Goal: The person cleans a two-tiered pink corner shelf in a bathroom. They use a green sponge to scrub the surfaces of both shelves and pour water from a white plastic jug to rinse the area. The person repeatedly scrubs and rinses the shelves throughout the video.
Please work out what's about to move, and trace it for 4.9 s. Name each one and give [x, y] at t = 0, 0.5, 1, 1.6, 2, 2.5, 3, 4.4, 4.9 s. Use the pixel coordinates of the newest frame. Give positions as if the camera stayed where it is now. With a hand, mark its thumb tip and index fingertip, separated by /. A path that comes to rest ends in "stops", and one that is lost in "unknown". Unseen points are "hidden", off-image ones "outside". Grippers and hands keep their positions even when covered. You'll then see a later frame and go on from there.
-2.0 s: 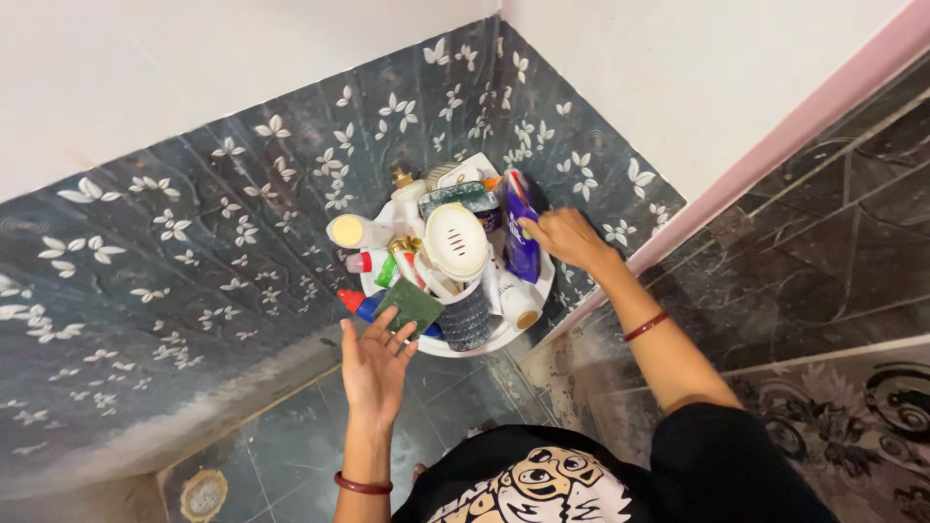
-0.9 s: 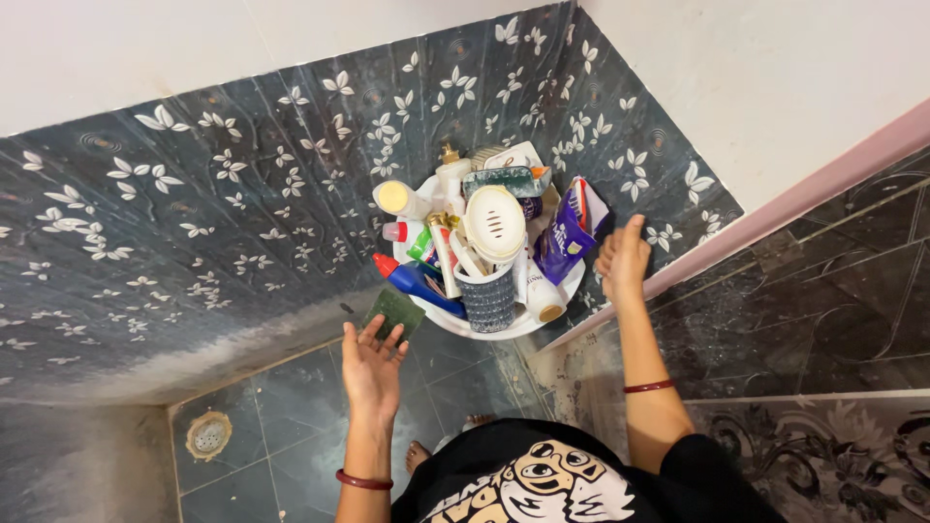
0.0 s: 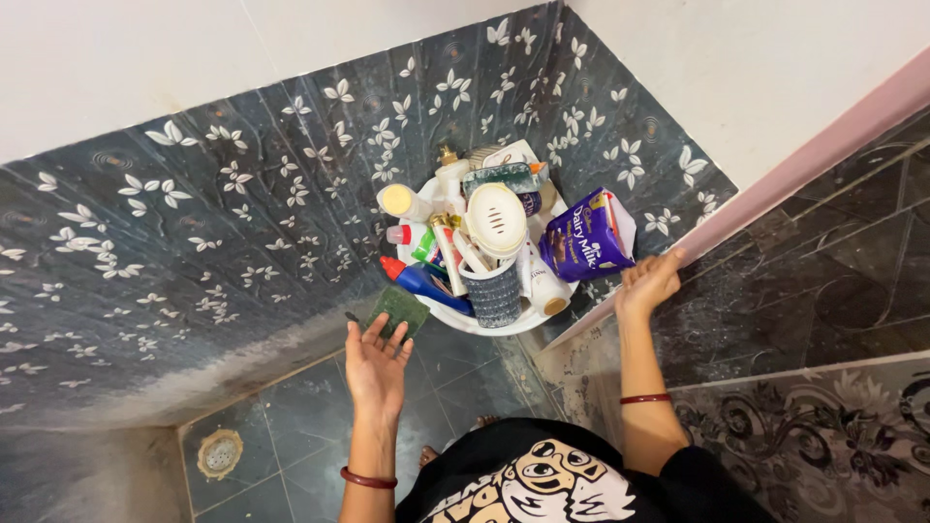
green scrub sponge: [400, 312] [410, 312] [369, 313] [225, 410] outside outside outside hidden hidden
left hand: [349, 326]/[386, 315] [360, 319]/[398, 312] [320, 332]/[357, 318] [177, 471]/[214, 424] outside outside outside unknown
right hand: [683, 250]/[658, 277] [674, 298]/[641, 304] [630, 262]/[617, 291] [366, 277]/[365, 278] [230, 243]/[232, 245] [156, 302]/[157, 302] [189, 386]/[188, 382] outside outside

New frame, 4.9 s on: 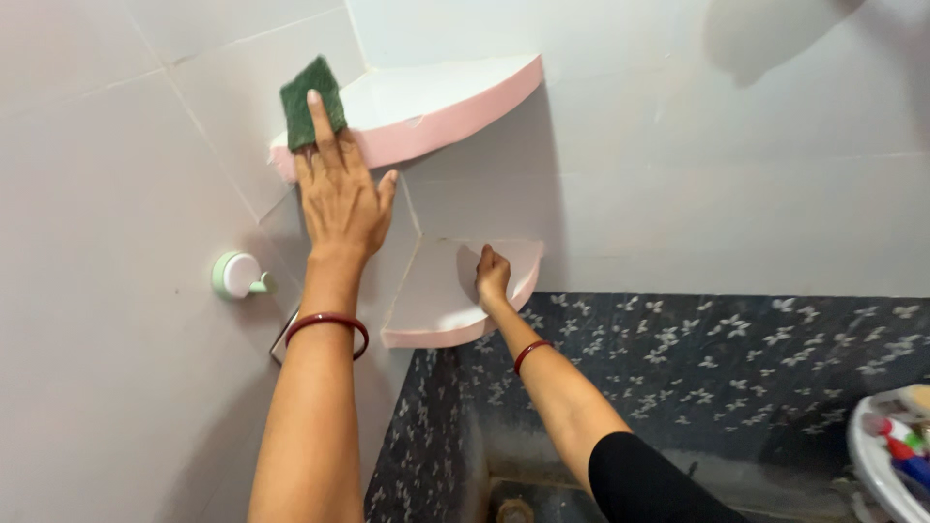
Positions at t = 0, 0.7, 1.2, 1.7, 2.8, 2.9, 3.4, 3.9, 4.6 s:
green scrub sponge: [312, 105] [319, 122] [322, 127] [323, 128] [315, 125] [315, 124] [333, 217] [437, 325] [492, 313]
left hand: [397, 171]/[330, 118] [392, 176]/[346, 138] [393, 180]/[350, 145] [391, 179]/[350, 147] [382, 175]/[343, 141] [384, 175]/[344, 139] [399, 268]/[352, 233] [453, 355]/[438, 330] [459, 330]/[467, 315]
right hand: [490, 247]/[484, 270] [625, 296]/[623, 299] [452, 67]/[446, 62] [449, 4]/[447, 8] [501, 210]/[494, 209] [487, 217]/[470, 213] [487, 216]/[490, 207] [513, 274]/[513, 256] [501, 305]/[498, 304]

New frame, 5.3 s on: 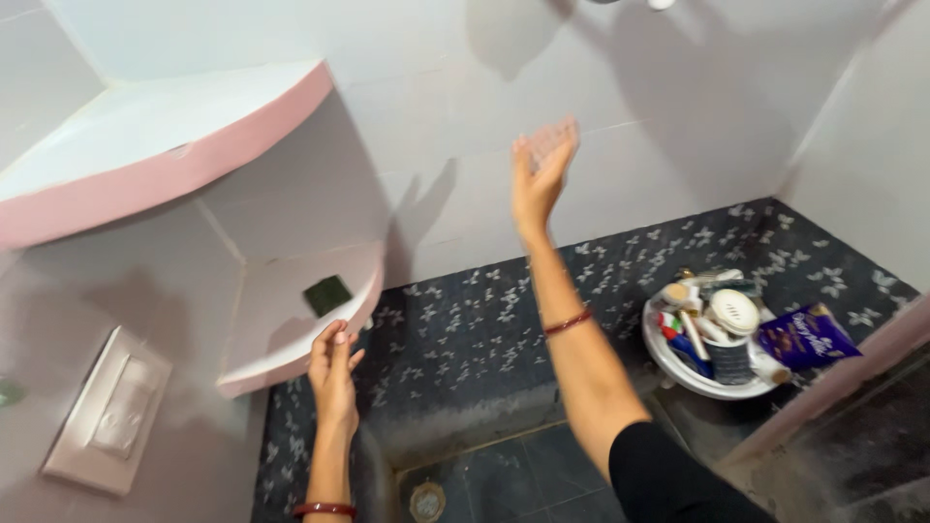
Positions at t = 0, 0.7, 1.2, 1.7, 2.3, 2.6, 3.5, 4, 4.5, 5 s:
white plastic jug: hidden [608, 71] [416, 384] [380, 361] [389, 351] [392, 357] [388, 358] [386, 356] [386, 359] [392, 360]
left hand: [340, 335]/[343, 321] [443, 329]/[420, 304] [433, 409]/[415, 407] [393, 379]/[376, 371] [393, 377]/[383, 372] [400, 379]/[389, 375] stops
right hand: [519, 147]/[568, 123] [639, 104]/[642, 103] [457, 359]/[438, 337] [371, 305]/[376, 293] [391, 312]/[397, 291] [495, 404]/[497, 396] [438, 410]/[428, 371] [420, 363]/[421, 345] [374, 306]/[380, 291] [378, 307]/[379, 293]

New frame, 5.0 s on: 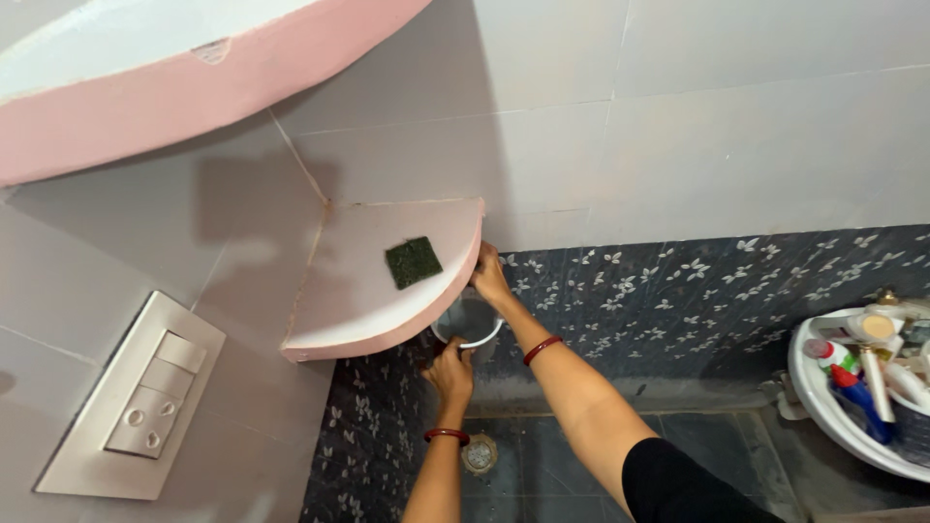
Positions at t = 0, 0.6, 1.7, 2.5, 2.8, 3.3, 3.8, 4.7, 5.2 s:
green scrub sponge: [413, 261] [413, 261] [413, 261] [413, 261] [413, 261] [413, 261] [413, 261] [378, 259] [371, 276]
white plastic jug: [466, 324] [470, 345] [471, 330] [466, 352] [468, 410] [473, 467] [374, 432] outside outside
left hand: [468, 350]/[466, 346] [473, 369]/[468, 363] [469, 364]/[467, 358] [467, 386]/[465, 379] [466, 446]/[465, 440] [456, 516]/[450, 506] [367, 502]/[357, 490] outside outside
right hand: [458, 262]/[462, 245] [573, 317]/[556, 319] [459, 257]/[460, 234] [455, 249]/[468, 238] [534, 326]/[521, 325] [558, 353]/[534, 356] [428, 230]/[423, 245] [357, 264]/[380, 231] [367, 283]/[365, 252]

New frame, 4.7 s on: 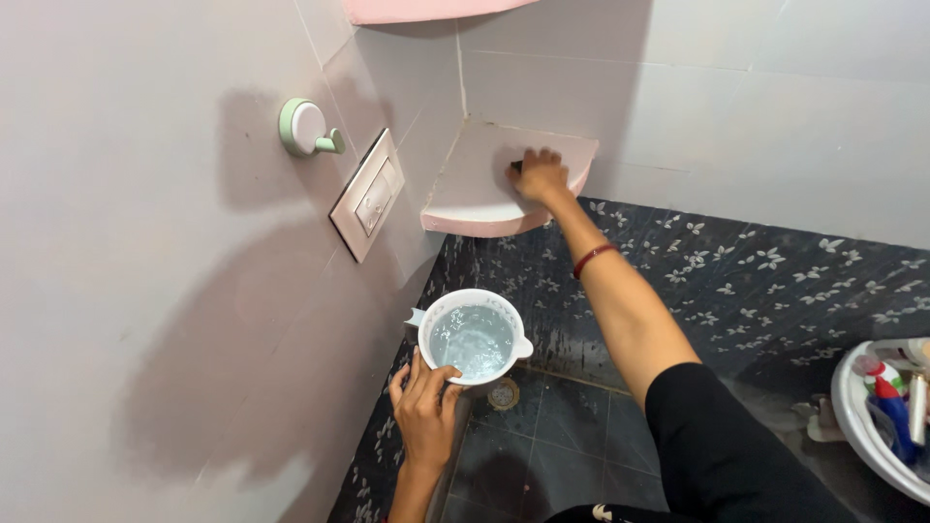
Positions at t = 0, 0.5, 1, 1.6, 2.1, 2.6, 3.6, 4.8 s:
green scrub sponge: [523, 169] [523, 173] [489, 194] [522, 182] [550, 172] [548, 175] [542, 183] [542, 183]
white plastic jug: [471, 337] [467, 330] [471, 305] [514, 148] [488, 176] [518, 171] [614, 245] [575, 254]
left hand: [458, 382]/[453, 371] [450, 375]/[446, 365] [457, 348]/[450, 337] [485, 184]/[470, 166] [483, 198]/[473, 192] [509, 195]/[498, 188] [613, 224]/[593, 207] [569, 263]/[556, 244]
right hand: [498, 174]/[519, 157] [503, 189]/[504, 169] [475, 220]/[468, 199] [472, 221]/[464, 199] [514, 198]/[510, 186] [515, 206]/[514, 188] [632, 203]/[627, 200] [624, 213]/[609, 199]

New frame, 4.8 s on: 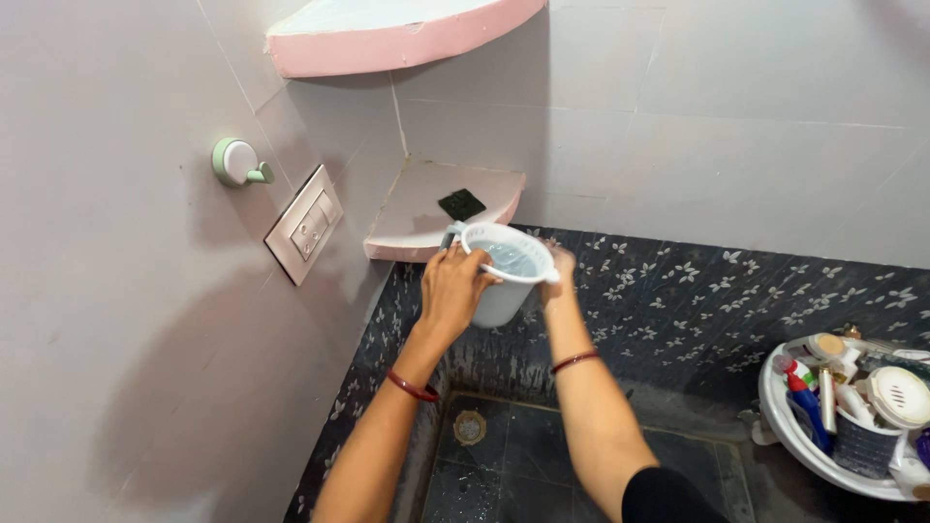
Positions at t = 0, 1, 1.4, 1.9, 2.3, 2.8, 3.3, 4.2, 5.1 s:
white plastic jug: [501, 270] [493, 294] [467, 263] [477, 305] [500, 290] [490, 305] [514, 344] [519, 345] hidden
left hand: [497, 279]/[484, 263] [502, 292]/[491, 275] [463, 282]/[446, 268] [482, 308]/[469, 293] [495, 303]/[486, 286] [486, 316]/[472, 298] [523, 335]/[521, 320] [510, 355]/[498, 339] [540, 366]/[533, 322]
right hand: [559, 238]/[545, 226] [526, 255]/[520, 256] outside [525, 222]/[516, 224] [574, 205]/[566, 194] [520, 166]/[503, 177] [552, 291]/[545, 289] [553, 377]/[538, 331] [898, 90]/[917, 83]

